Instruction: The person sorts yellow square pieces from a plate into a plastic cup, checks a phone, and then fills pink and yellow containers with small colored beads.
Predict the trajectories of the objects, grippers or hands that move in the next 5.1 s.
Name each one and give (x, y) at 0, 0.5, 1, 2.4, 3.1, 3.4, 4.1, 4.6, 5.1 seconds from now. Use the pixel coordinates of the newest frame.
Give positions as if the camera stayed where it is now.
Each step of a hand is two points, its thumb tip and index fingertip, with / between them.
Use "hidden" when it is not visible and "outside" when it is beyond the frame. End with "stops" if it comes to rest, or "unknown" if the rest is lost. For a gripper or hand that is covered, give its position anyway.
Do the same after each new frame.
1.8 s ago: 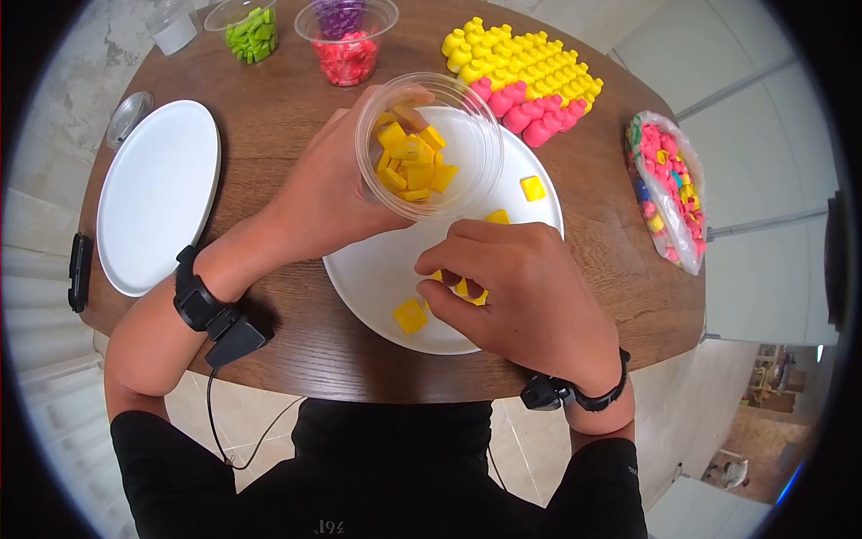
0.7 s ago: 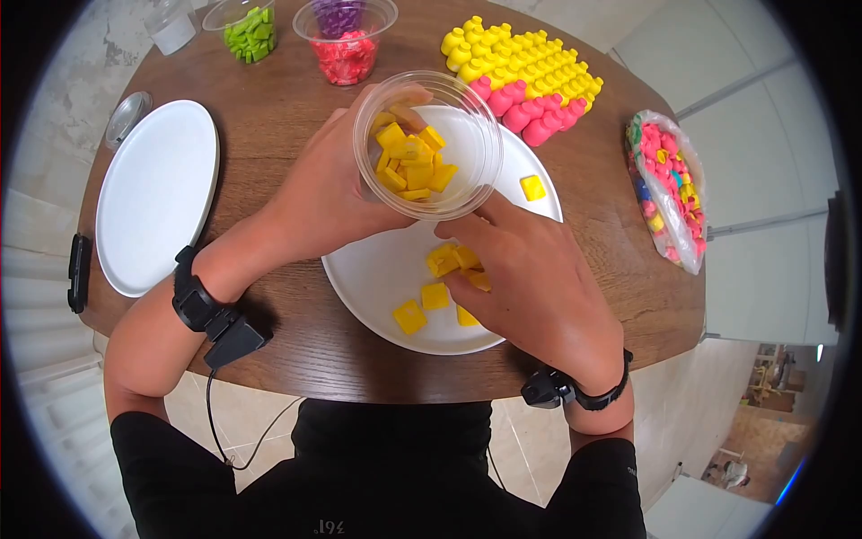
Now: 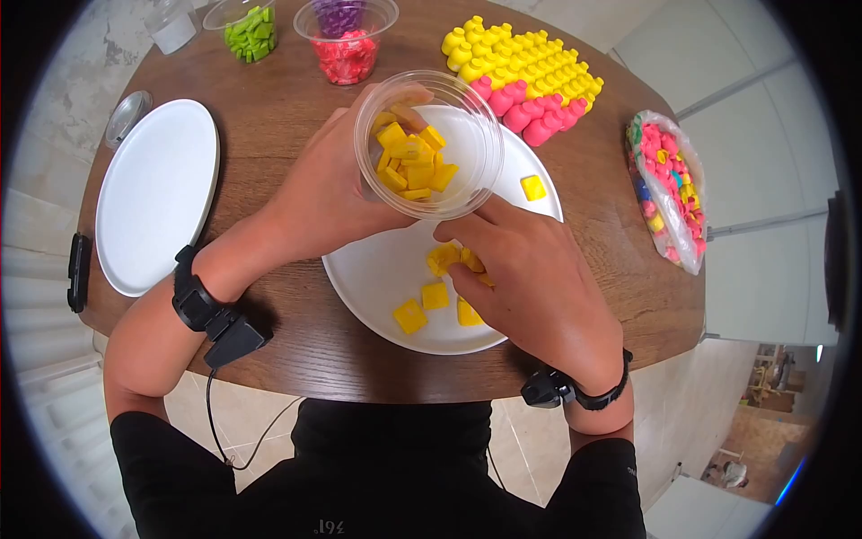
small stack of yellow square pieces: hidden hidden (456, 255) (470, 215) (472, 206) (471, 207) stops
right hand: (464, 269)/(453, 241) (473, 267)/(472, 258) (464, 272)/(446, 247) (473, 232)/(452, 204) (469, 230)/(453, 192) (467, 232)/(454, 191) (463, 235)/(451, 195) stops

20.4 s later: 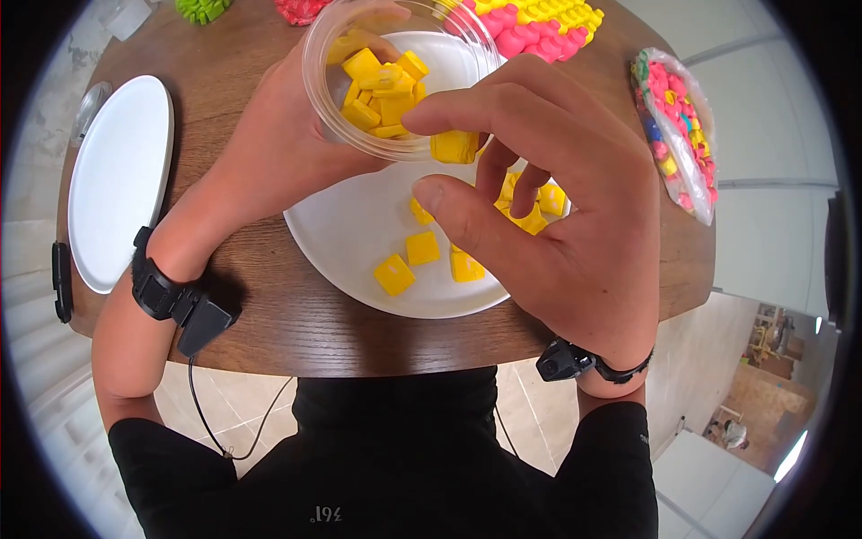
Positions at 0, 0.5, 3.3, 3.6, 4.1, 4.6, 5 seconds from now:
clear plastic cup of yellow square pieces: (393, 75) (393, 76) (399, 71) (399, 82) (409, 83) (332, 65) (331, 67)
small stack of yellow square pieces: (454, 146) (453, 147) (460, 149) (456, 158) (490, 135) (475, 114) hidden
left hand: (398, 140)/(407, 17) (397, 138)/(409, 18) (422, 126)/(413, 12) (403, 151)/(403, 18) (406, 154)/(409, 25) (369, 118)/(365, 20) (350, 113)/(341, 9)
right hand: (440, 190)/(427, 132) (440, 190)/(428, 131) (450, 191)/(432, 130) (442, 201)/(426, 140) (470, 169)/(461, 114) (470, 130)/(480, 90) (432, 188)/(456, 191)

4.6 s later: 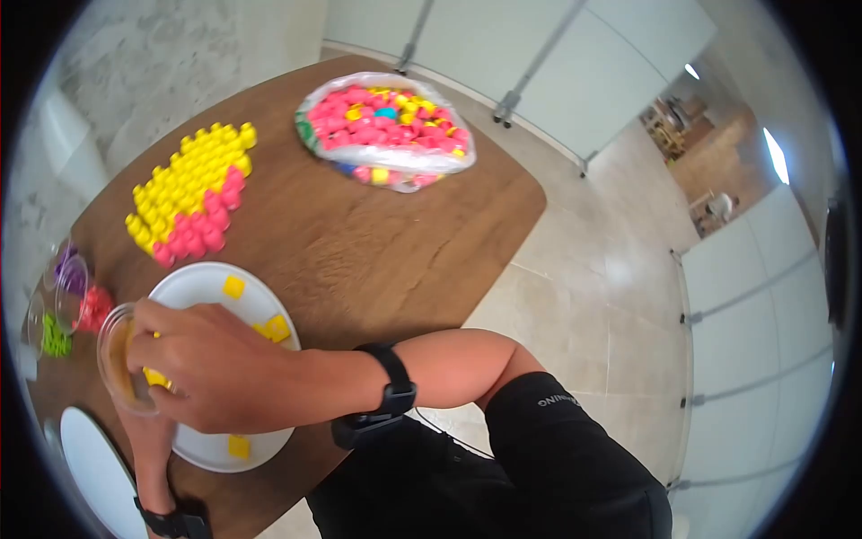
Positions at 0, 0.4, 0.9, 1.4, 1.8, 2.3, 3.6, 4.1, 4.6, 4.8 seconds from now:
clear plastic cup of yellow square pieces: (132, 358) (135, 356) (134, 353) (141, 352) (146, 347) (145, 343) (149, 344) stops
right hand: (160, 385)/(149, 366) (194, 401)/(204, 393) (225, 399)/(214, 391) (223, 402)/(216, 391) (220, 407)/(214, 393) (223, 406)/(219, 391) (201, 416)/(189, 414) stops

